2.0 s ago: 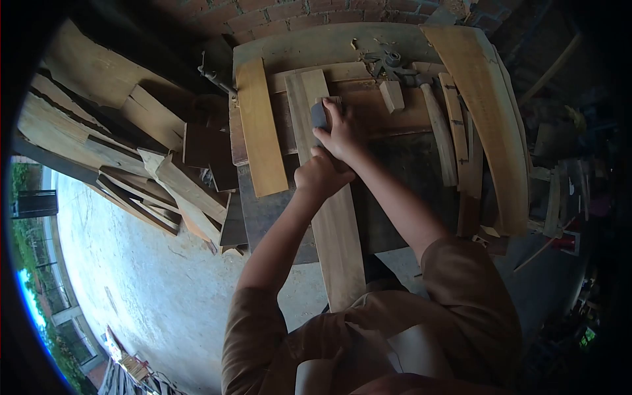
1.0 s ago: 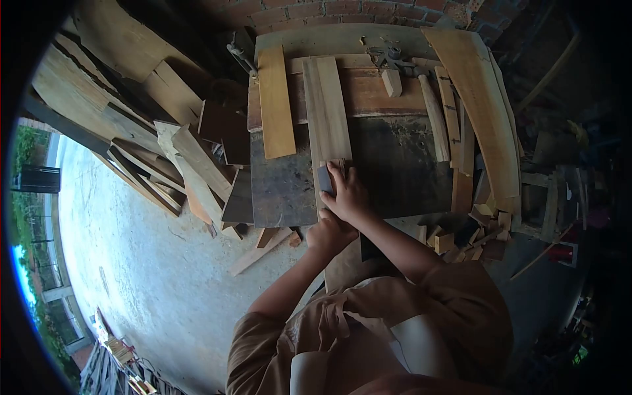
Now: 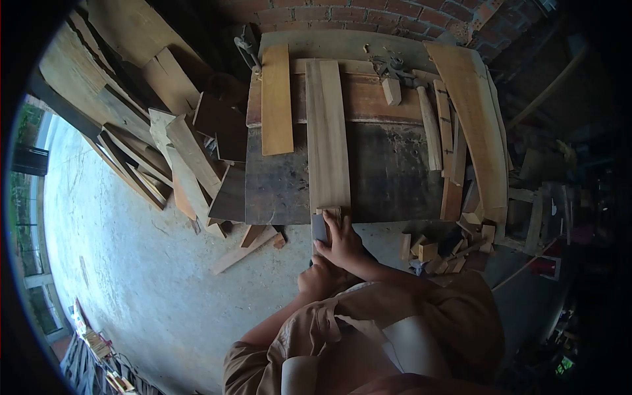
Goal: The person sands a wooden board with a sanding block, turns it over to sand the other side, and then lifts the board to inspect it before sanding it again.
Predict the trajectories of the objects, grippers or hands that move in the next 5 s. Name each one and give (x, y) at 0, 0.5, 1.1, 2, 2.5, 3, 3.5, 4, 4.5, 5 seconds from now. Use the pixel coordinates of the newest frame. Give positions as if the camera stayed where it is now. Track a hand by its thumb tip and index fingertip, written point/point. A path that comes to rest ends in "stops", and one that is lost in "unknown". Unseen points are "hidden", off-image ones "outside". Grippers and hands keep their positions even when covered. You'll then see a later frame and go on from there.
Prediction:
wooden sanding block with gray sandpaper: (331, 241) (310, 77) (334, 230) (332, 118) (343, 186) (333, 61) (333, 247) (315, 136) (323, 162) (364, 219)
long pale wooden board: (329, 164) (329, 164) (329, 164) (329, 164) (329, 164) (329, 164) (329, 164) (317, 115) (318, 116) (319, 131)
left hand: (345, 273)/(320, 264) (322, 110)/(294, 101) (350, 260)/(321, 251) (352, 158)/(319, 147) (359, 231)/(328, 218) (350, 93)/(322, 82) (345, 276)/(319, 271) (335, 175)/(305, 168) (341, 203)/(311, 195) (309, 235)/(307, 238)
right hand: (318, 244)/(327, 213) (296, 76)/(311, 57) (324, 234)/(333, 203) (322, 120)/(333, 97) (332, 191)/(344, 162) (321, 60)/(333, 46) (322, 251)/(333, 224) (305, 140)/(314, 112) (313, 166)/(318, 135) (358, 213)/(373, 186)

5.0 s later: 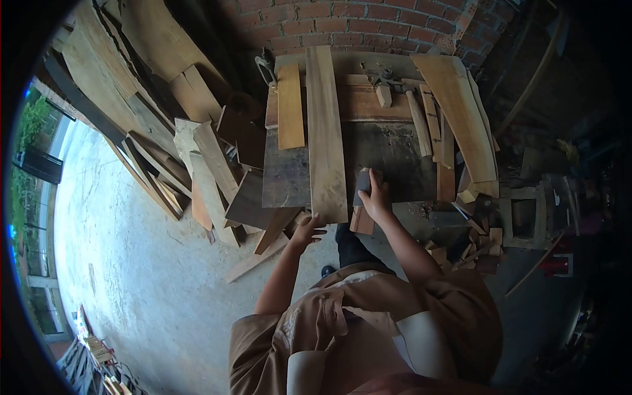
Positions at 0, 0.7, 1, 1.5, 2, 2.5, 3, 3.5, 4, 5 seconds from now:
wooden sanding block with gray sandpaper: (366, 198) (397, 187) (397, 187) (398, 187) (396, 188) (385, 210) (355, 205) (339, 106) (364, 208) (349, 79)
long pale wooden board: (325, 126) (330, 129) (339, 129) (336, 132) (341, 153) (344, 155) (345, 143) (342, 126) (343, 131) (341, 112)
left hand: (319, 214)/(316, 221) (334, 217)/(323, 223) (340, 219)/(330, 221) (333, 221)/(321, 224) (334, 249)/(329, 254) (340, 243)/(341, 247) (340, 224)/(344, 228) (341, 222)/(343, 228) (341, 219)/(337, 220) (340, 133)/(330, 121)
right hand: (361, 194)/(372, 169) (391, 180)/(407, 161) (390, 180)/(407, 161) (391, 181)/(407, 162) (390, 179)/(407, 161) (377, 206)/(389, 178) (345, 205)/(346, 177) (326, 100)/(337, 83) (354, 208)/(361, 179) (343, 72)/(351, 60)

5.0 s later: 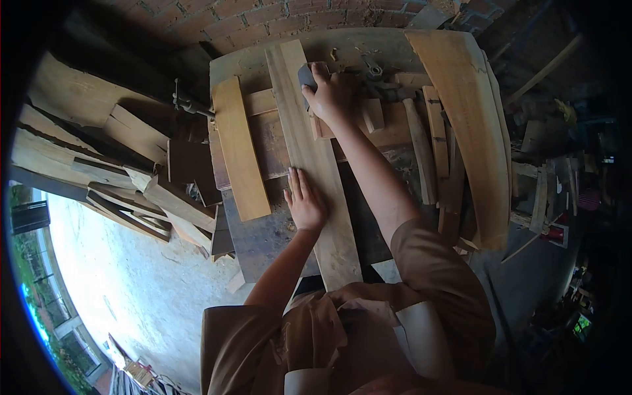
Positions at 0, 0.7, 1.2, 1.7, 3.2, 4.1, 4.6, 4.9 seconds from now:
wooden sanding block with gray sandpaper: (317, 97) (352, 259) (350, 275) (319, 183) (312, 144) (301, 133) (352, 255) (353, 254)
long pale wooden board: (312, 156) (321, 221) (321, 242) (315, 218) hidden (315, 220) (319, 232) (320, 230)
left hand: (315, 188)/(298, 170) (325, 251)/(308, 236) (313, 227)/(296, 210) (311, 217)/(291, 201) unknown
right hand: (307, 87)/(317, 63) (341, 253)/(353, 231) (341, 272)/(351, 250) (304, 176)/(314, 148) (298, 134)/(310, 107) (286, 126)/(300, 97) (347, 245)/(362, 222) (345, 245)/(359, 223)

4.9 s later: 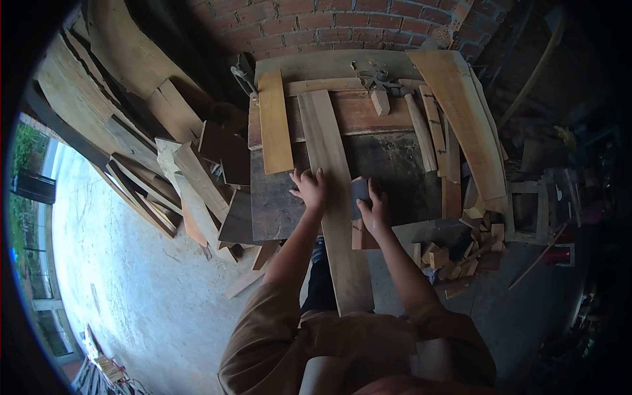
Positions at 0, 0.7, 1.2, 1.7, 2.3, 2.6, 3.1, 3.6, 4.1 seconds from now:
wooden sanding block with gray sandpaper: (364, 211) (349, 188) (351, 201) (355, 222) (326, 100) (355, 222) (346, 161) (346, 152) (364, 280)
long pale wooden board: (335, 193) (330, 177) (329, 180) (329, 180) (329, 171) (330, 182) (328, 175) (329, 178) (329, 194)
left hand: (320, 171)/(310, 171) (313, 156)/(305, 149) (312, 143)/(302, 131) (319, 166)/(311, 148) (318, 167)/(312, 149) (320, 166)/(311, 148) (320, 164)/(313, 149) stops
right hand: (357, 202)/(371, 179) (341, 182)/(351, 156) (342, 197)/(351, 170) (346, 220)/(356, 192) (316, 92)/(326, 76) (348, 223)/(355, 194) (339, 152)/(352, 130) (341, 143)/(352, 122) (354, 279)/(367, 255)

